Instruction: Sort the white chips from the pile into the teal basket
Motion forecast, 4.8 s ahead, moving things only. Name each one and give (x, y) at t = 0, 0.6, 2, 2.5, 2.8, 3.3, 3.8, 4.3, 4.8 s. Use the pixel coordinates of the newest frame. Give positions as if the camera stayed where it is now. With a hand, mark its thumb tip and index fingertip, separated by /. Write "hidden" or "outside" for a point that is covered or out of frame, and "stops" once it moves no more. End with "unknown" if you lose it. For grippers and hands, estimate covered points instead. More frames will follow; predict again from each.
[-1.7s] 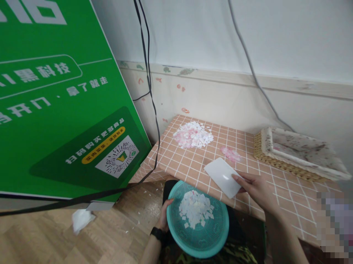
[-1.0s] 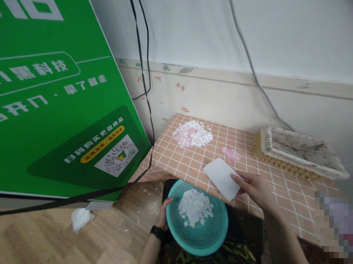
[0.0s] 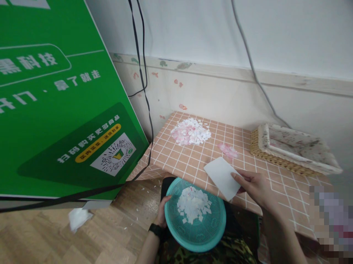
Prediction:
white scraper card: (223, 178) (228, 163) (231, 193) (227, 187) (227, 186) (227, 185) (230, 185) stops
right hand: (234, 174)/(229, 171) (242, 162)/(236, 157) (211, 164)/(210, 167) (208, 162)/(210, 164) (211, 161)/(208, 160) (211, 158)/(207, 159) (213, 160)/(208, 159) stops

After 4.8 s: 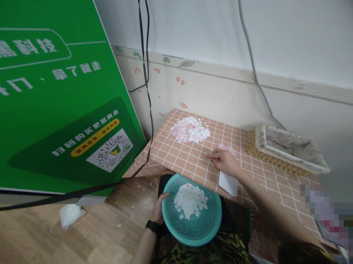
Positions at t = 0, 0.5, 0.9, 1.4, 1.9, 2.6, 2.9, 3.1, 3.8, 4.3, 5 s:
white scraper card: (228, 181) (224, 171) (218, 172) (220, 159) (209, 154) (182, 158) (189, 148) (188, 149) (192, 141) (193, 143) (190, 142)
left hand: (168, 193)/(172, 196) (168, 193)/(173, 195) (169, 193)/(172, 196) (168, 193)/(173, 195) (174, 193)/(178, 194) (175, 193)/(180, 195) (174, 192)/(182, 192) stops
right hand: (213, 158)/(206, 157) (226, 144)/(221, 143) (226, 169)/(222, 165) (227, 157)/(224, 152) (215, 162)/(212, 154) (190, 161)/(186, 153) (197, 153)/(192, 147) (195, 151)/(192, 146) (199, 144)/(196, 140) stops

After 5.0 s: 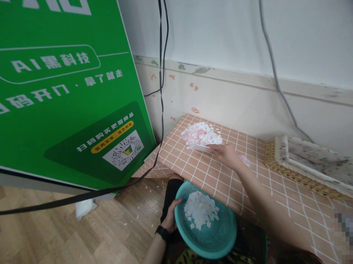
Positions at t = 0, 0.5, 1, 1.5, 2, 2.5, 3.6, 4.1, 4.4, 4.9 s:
teal plastic basket: (206, 220) (206, 220) (205, 220) (203, 221) (205, 220) (205, 218) (206, 217) (217, 226) (216, 228) (216, 229)
white scraper card: (201, 148) (197, 150) (197, 156) (190, 165) (239, 162) (235, 145) (244, 142) (230, 141) (225, 144) (233, 151)
left hand: (181, 199)/(189, 199) (180, 200)/(188, 198) (180, 200)/(187, 199) (180, 199)/(186, 201) (184, 198)/(189, 202) (183, 199)/(187, 199) (184, 199)/(187, 199) (190, 208)/(196, 210) stops
right hand: (210, 151)/(205, 148) (204, 153)/(199, 149) (204, 157)/(198, 155) (194, 162)/(191, 158) (245, 160)/(244, 157) (242, 146)/(237, 144) (254, 143)/(248, 143) (240, 143)/(235, 141) (236, 146)/(230, 143) (237, 149)/(232, 146)

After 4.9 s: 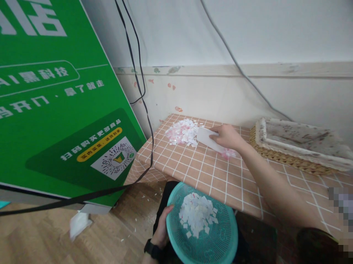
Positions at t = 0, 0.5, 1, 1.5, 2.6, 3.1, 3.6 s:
white scraper card: (210, 139) (206, 143) (201, 143) (200, 146) (183, 168) (211, 153) (205, 150)
right hand: (212, 136)/(209, 134) (209, 139)/(205, 137) (207, 140)/(202, 138) (206, 143)/(200, 142) (192, 183)/(175, 166) (220, 171)/(208, 153) (209, 148)/(205, 136)

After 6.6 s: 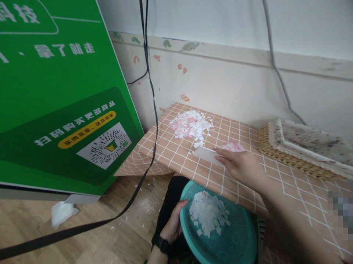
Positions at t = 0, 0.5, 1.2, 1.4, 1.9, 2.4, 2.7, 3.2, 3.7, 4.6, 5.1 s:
teal plastic basket: (218, 226) (214, 223) (212, 222) (212, 222) (212, 223) (211, 223) (209, 222) (199, 219) (199, 220) (207, 223) (207, 224)
white scraper card: (208, 155) (203, 148) (202, 147) (201, 148) (207, 149) (214, 155) (211, 156) (217, 179) (223, 154) (217, 174) (219, 174)
left hand: (188, 200)/(195, 201) (184, 199)/(193, 200) (183, 199)/(191, 200) (183, 199)/(191, 199) (183, 199)/(192, 198) (183, 198)/(190, 201) (181, 198)/(187, 201) (170, 193)/(174, 195) (169, 194)/(173, 195) (175, 195)/(181, 200) (175, 196)/(182, 201)
right hand: (220, 156)/(214, 149) (213, 148)/(208, 140) (211, 146)/(205, 140) (209, 146)/(203, 140) (217, 147)/(211, 141) (224, 155)/(218, 148) (224, 156)/(217, 151) (238, 185)/(225, 178) (235, 147)/(228, 148) (199, 150)/(199, 150) (201, 147)/(202, 151)

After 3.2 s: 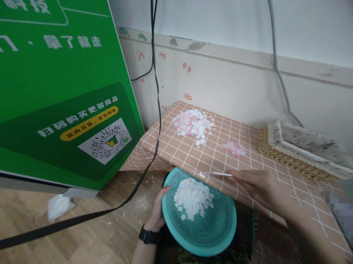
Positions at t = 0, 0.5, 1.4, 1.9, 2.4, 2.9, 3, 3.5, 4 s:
teal plastic basket: (199, 212) (199, 213) (207, 216) stops
white scraper card: (218, 174) (225, 150) (217, 170) (220, 170) (217, 172) stops
left hand: (171, 187)/(175, 189) (170, 188)/(174, 189) (176, 189)/(181, 194) stops
right hand: (238, 179)/(226, 173) (236, 144)/(229, 146) (200, 147)/(201, 147) (203, 144)/(204, 148) (202, 146)/(203, 148) (201, 148)/(201, 148) (201, 149)/(201, 149) (202, 144)/(203, 149) (200, 146)/(199, 148)

